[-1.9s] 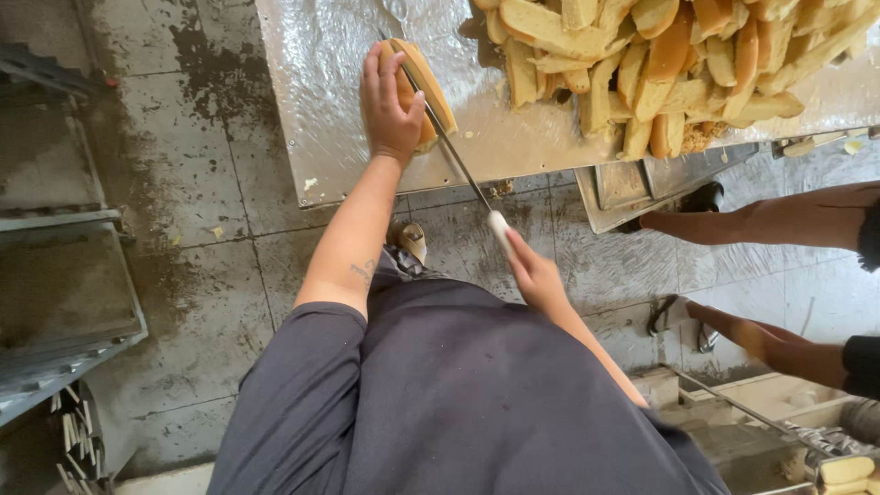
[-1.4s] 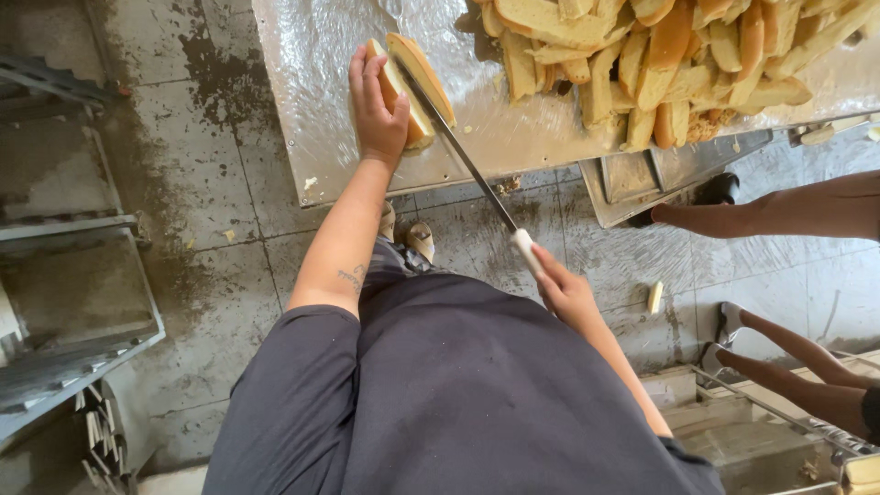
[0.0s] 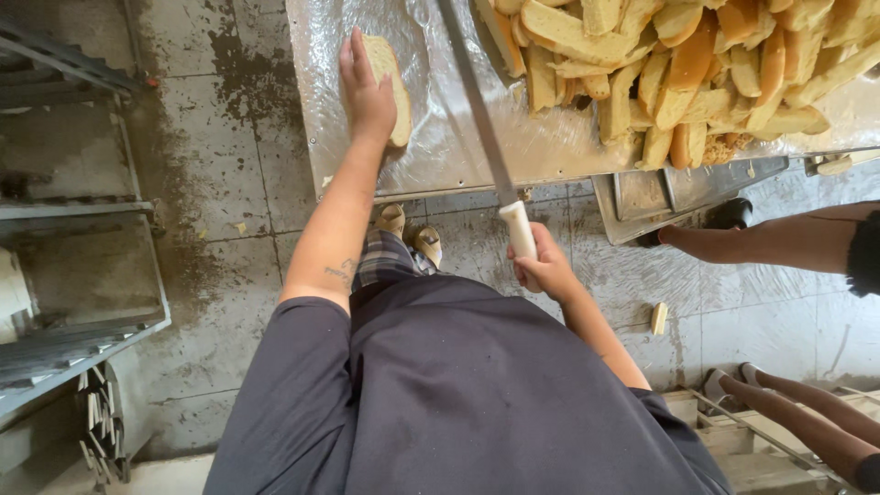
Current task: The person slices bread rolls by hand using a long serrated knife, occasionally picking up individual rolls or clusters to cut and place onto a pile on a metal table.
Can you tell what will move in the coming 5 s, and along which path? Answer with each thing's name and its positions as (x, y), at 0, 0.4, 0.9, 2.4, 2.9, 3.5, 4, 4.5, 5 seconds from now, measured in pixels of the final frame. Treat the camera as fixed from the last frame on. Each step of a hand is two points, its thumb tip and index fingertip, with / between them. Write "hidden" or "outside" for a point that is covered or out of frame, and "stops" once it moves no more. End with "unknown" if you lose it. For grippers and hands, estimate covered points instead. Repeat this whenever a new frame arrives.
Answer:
long serrated knife with white handle: (488, 138) (447, 146) (418, 125) (418, 125) (422, 123) (438, 137) (456, 153) (523, 104) (535, 158)
cut bread roll: (386, 91) (389, 80) (385, 82) (371, 76) (368, 78) (374, 86) (372, 75) (376, 65) outside
pale bread slice: hidden hidden hidden (389, 62) (389, 62) (389, 62) (389, 62) outside outside
left hand: (384, 74)/(352, 28) (376, 63)/(344, 28) (368, 60)/(342, 30) (382, 63)/(332, 31) (375, 66)/(362, 38) (379, 70)/(356, 38) (371, 66)/(346, 33) (382, 57)/(343, 22) outside
right hand: (518, 257)/(519, 223) (492, 260)/(497, 210) (458, 221)/(456, 173) (470, 225)/(465, 180) (482, 227)/(477, 183) (498, 247)/(494, 202) (513, 263)/(513, 218) (535, 232)/(549, 188) (521, 272)/(544, 237)

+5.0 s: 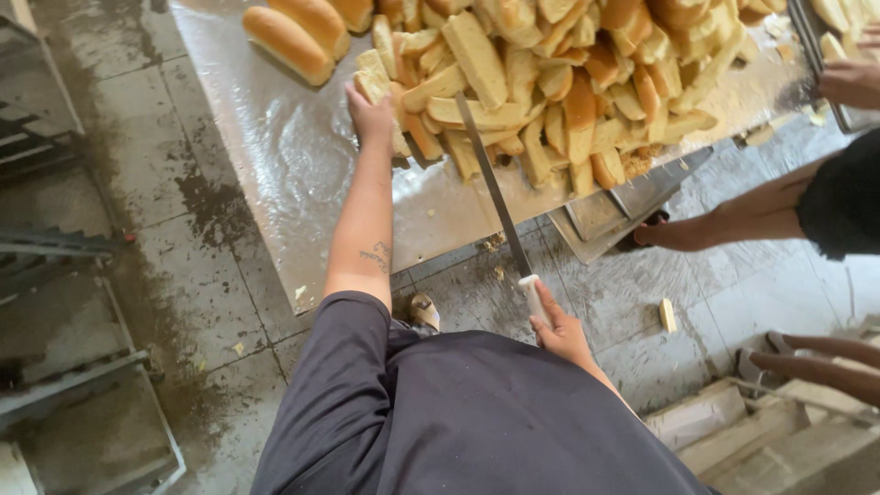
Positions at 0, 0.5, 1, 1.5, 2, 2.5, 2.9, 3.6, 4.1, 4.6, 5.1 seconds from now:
long serrated knife with white handle: (502, 213) (486, 196) (402, 195) (383, 177) (383, 177) (383, 177) (383, 177) (303, 180) (307, 173) stops
cut bread roll: (380, 107) (392, 134) (268, 188) (327, 244) (445, 168) (807, 101) hidden hidden hidden hidden hidden
bread roll half with brown crust: (419, 132) (419, 132) (419, 132) (419, 132) (419, 132) (419, 132) (419, 132) (419, 132) (419, 132) (383, 100) (377, 143)
pale bread slice: (385, 49) (385, 49) (265, 143) (355, 216) (466, 165) (830, 91) hidden hidden hidden hidden hidden
left hand: (387, 93)/(342, 78) (415, 129)/(366, 68) (277, 166)/(229, 125) (340, 229)/(346, 181) (420, 135)/(417, 116) (377, 168)/(334, 157) (372, 184)/(334, 177) (319, 195)/(311, 190) (321, 184)/(316, 181) stops
right hand: (532, 319)/(540, 280) (519, 315)/(526, 277) (471, 271)/(456, 241) (392, 213)/(400, 179) (447, 197)/(457, 155) (769, 103)/(820, 98) (786, 61)/(804, 62) (426, 142)/(399, 83) (429, 114)/(415, 102) (377, 111)/(377, 86) (387, 146)/(378, 128)

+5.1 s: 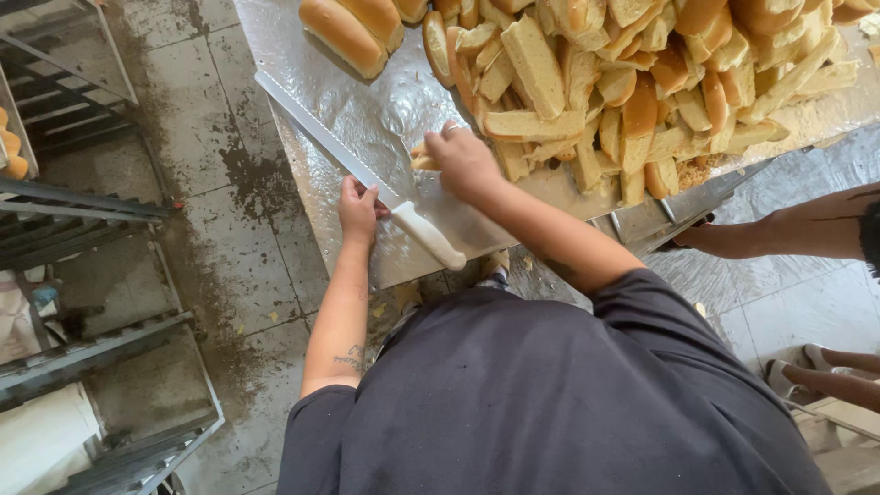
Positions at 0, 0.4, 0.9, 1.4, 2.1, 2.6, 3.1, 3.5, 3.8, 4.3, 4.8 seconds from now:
long serrated knife with white handle: (362, 170) (361, 173) (362, 174) (360, 174) (363, 189) (389, 156) (449, 49) (488, 94) (442, 121) (402, 154) (402, 154)
bread roll half with brown crust: (433, 154) (496, 144) (528, 93) (485, 122) outside hidden hidden hidden hidden hidden hidden
golden bread roll: (342, 37) (342, 37) (342, 37) (342, 37) (342, 37) (342, 37) (342, 37) (324, 48) (326, 117) (328, 174) (327, 174)
golden bread roll: (373, 16) (373, 16) (373, 16) (373, 16) (373, 16) (373, 16) (373, 16) (344, 13) (343, 80) (352, 139) (352, 139)
golden bread roll: (410, 7) (410, 7) (410, 7) (410, 7) (410, 7) (410, 7) (410, 7) outside (369, 51) (383, 110) (383, 110)
left hand: (373, 184)/(368, 180) (373, 187)/(368, 183) (373, 188)/(369, 183) (371, 188)/(366, 182) (379, 199)/(369, 190) (411, 172)/(384, 155) (375, 72)/(354, 42) (349, 51)/(316, 18) (346, 120)/(319, 89) (362, 189)/(328, 163) (362, 191)/(332, 166)
right hand: (442, 154)/(435, 135) (516, 167)/(499, 115) (510, 122)/(522, 83) (495, 150)/(509, 76) outside (879, 45)/(868, 30) (518, 191)/(517, 148) (523, 218)/(510, 183) (492, 210)/(489, 174) (396, 57)/(412, 8) outside

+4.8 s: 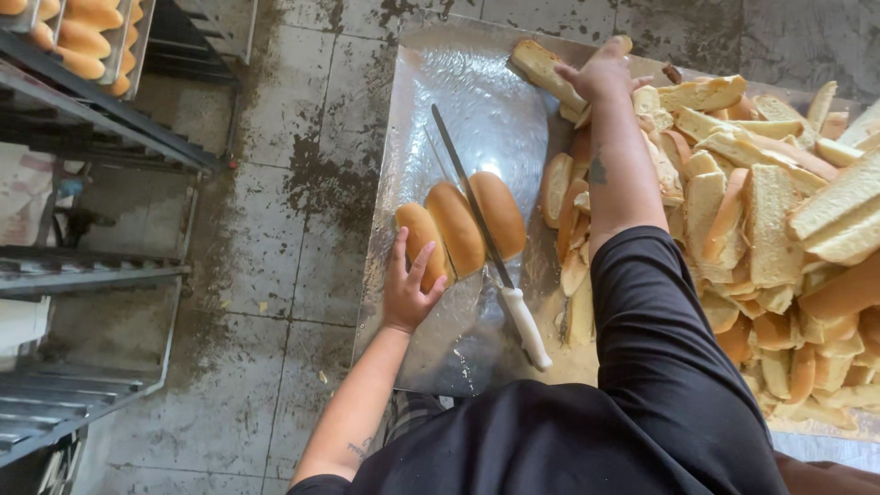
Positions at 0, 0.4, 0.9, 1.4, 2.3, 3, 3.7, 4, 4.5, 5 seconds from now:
long serrated knife with white handle: (491, 245) (491, 245) (491, 245) (491, 245) (491, 245) (476, 208) (463, 272) (452, 274) (445, 264) (475, 315)
bunch of bread slices: (564, 76) (515, 90) outside outside hidden hidden hidden hidden hidden hidden
golden bread roll: (421, 246) (425, 243) (443, 234) (455, 239) (408, 230) (418, 223) (422, 214) (423, 212) (428, 211) (417, 205)
left hand: (443, 277)/(431, 244) (448, 275)/(436, 243) (461, 266)/(450, 233) (477, 270)/(458, 234) (443, 254)/(419, 236) (438, 229)/(424, 202) (427, 214)/(420, 183) (428, 215)/(420, 183) (439, 220)/(425, 185) (419, 211)/(406, 179)
right hand: (556, 72)/(624, 34) (523, 124)/(536, 46) outside outside unknown

